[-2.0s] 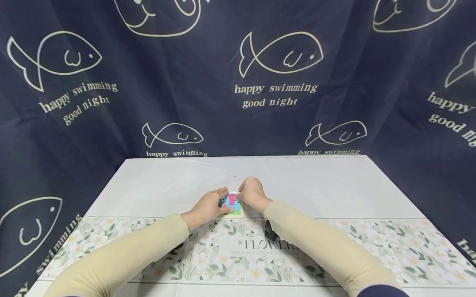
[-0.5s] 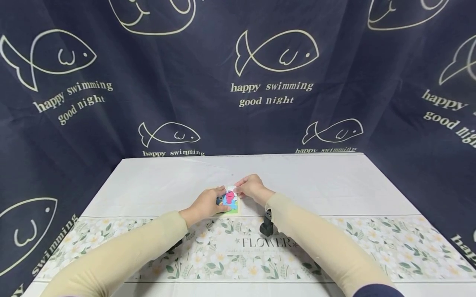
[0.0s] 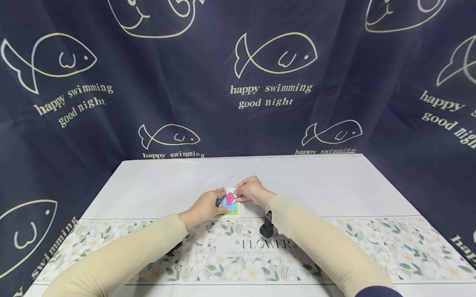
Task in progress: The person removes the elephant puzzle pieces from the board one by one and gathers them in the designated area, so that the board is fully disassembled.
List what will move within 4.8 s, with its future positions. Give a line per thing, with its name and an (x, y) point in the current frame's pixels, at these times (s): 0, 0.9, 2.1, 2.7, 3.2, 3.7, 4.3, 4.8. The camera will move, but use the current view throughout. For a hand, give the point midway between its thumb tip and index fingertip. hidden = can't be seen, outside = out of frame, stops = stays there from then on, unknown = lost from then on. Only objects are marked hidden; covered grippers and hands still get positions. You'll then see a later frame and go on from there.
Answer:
white and pink corner puzzle piece: (231, 194) (233, 193) (246, 183) (247, 179) (251, 175) (251, 173) stops
right hand: (238, 192) (239, 191) (252, 181) (255, 176) (258, 173) (259, 170) stops

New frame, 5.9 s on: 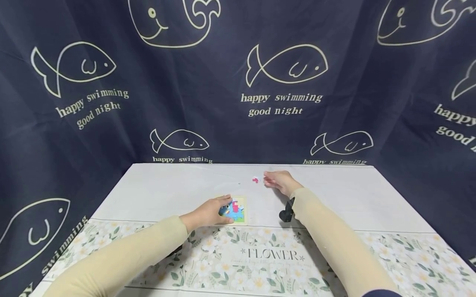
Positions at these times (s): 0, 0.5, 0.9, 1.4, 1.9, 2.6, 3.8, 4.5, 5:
right hand: (269, 176) (264, 176) (257, 181) (246, 190) (242, 198) (243, 204) stops

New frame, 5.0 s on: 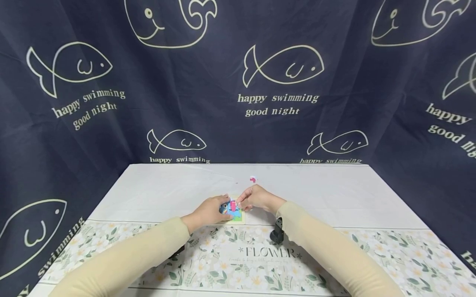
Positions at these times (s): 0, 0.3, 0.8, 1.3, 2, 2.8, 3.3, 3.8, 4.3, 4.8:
pink and blue edge puzzle piece: (236, 207) (235, 207) (235, 204) (238, 202) (241, 199) (248, 190) (252, 184) (260, 179) (266, 176) (268, 177)
right hand: (242, 207) (242, 206) (242, 202) (244, 200) (248, 197) (255, 189) (259, 182) (268, 177) (276, 174) (277, 175)

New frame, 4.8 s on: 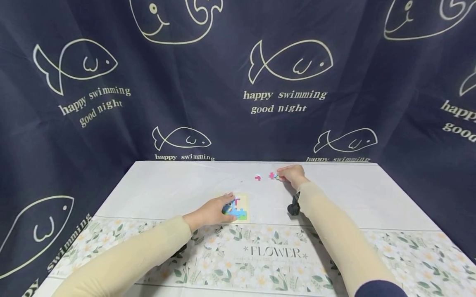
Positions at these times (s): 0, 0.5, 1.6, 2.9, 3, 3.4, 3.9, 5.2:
right hand: (283, 174) (283, 174) (284, 175) (278, 179) (278, 179) (276, 179) (269, 181) (249, 197)

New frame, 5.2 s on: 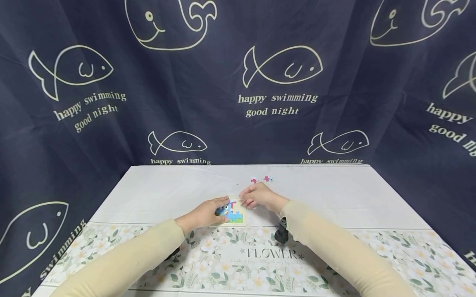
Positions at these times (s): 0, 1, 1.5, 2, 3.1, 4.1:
blue and green corner puzzle piece: (237, 218) (237, 218) (237, 217) (238, 217) (237, 214) (248, 198)
right hand: (245, 199) (240, 207) (240, 211) (241, 212) (243, 211) (253, 195)

